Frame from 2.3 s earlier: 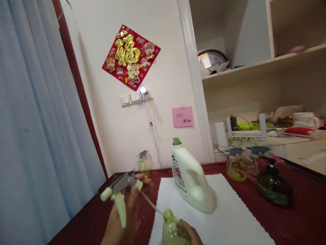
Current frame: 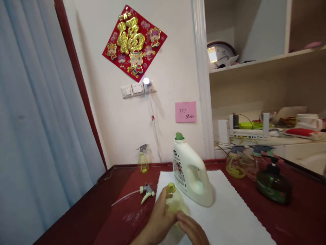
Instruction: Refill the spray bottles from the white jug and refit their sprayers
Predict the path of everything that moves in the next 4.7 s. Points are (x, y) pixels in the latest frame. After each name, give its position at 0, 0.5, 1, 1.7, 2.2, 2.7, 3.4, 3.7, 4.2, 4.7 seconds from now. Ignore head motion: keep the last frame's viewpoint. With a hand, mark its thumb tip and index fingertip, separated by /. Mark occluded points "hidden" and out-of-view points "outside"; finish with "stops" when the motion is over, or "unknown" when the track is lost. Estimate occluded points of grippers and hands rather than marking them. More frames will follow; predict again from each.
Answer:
yellow translucent spray bottle: (175, 208) (179, 208) (179, 206) (178, 203) stops
white jug with green spout: (191, 174) (191, 174) (191, 174) (211, 191) (228, 203) (240, 201) (245, 192) (244, 191) (245, 188) (244, 188)
left hand: (183, 210)/(173, 185) (182, 215)/(172, 187) stops

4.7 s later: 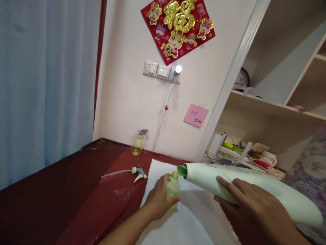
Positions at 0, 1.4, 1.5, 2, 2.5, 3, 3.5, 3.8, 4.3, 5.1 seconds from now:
white jug with green spout: (250, 189) (253, 189) (253, 190) (253, 190) (254, 190) (255, 189) (257, 189) (257, 188) (258, 188) (255, 190)
right hand: (224, 195)/(219, 181) (229, 196)/(224, 181) (229, 195)/(224, 180) (229, 196)/(224, 180) (231, 195)/(224, 180) (229, 194)/(224, 179) (231, 194)/(225, 179) (234, 193)/(226, 179) (237, 193)/(227, 179) (229, 195)/(224, 180)

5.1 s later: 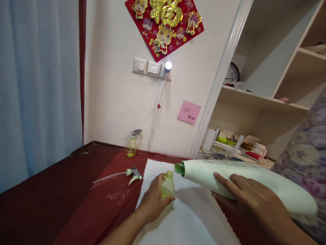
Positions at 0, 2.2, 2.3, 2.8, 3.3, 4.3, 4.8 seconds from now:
white jug with green spout: (247, 184) (192, 165) stops
right hand: (222, 191)/(217, 177) (165, 200)/(166, 175) (165, 199)/(166, 176) (169, 196)/(168, 183) (167, 195)/(167, 180) (169, 192)/(168, 178) (169, 193)/(168, 180)

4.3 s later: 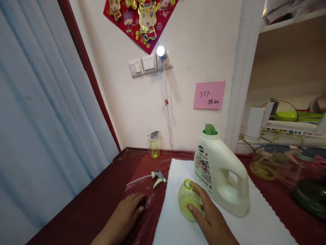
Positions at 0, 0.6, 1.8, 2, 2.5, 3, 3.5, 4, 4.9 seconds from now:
yellow translucent spray bottle: (190, 201) (189, 200) (188, 197) (188, 197) (193, 195) (191, 196) (192, 197) (193, 200) (189, 199)
grey and pale green trigger sprayer with tube: (158, 176) (158, 176) (161, 140) (171, 147) (187, 175) (185, 176) (184, 177) (185, 179) (184, 173)
left hand: (141, 206)/(147, 194) (147, 178)/(153, 175) (172, 141)/(161, 129) (180, 150)/(170, 136) (191, 178)/(184, 164) (189, 181)/(183, 167) (188, 184)/(181, 168) (187, 184)/(181, 171) (198, 184)/(189, 175)
right hand: (191, 201)/(191, 184) (192, 203)/(191, 185) (189, 204)/(188, 182) (189, 205)/(187, 181) (190, 204)/(187, 179) (191, 206)/(187, 180) (190, 205)/(188, 179) (193, 176)/(176, 167) (188, 177)/(191, 181)

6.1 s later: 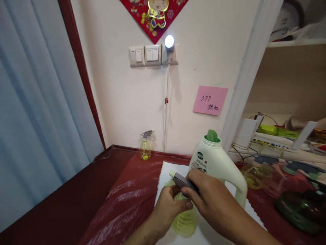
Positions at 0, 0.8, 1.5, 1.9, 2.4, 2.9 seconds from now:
left hand: (196, 205)/(192, 185) (188, 197)/(192, 193) (187, 195)/(192, 193) (187, 195)/(192, 193) (188, 195)/(193, 191) (194, 199)/(194, 190)

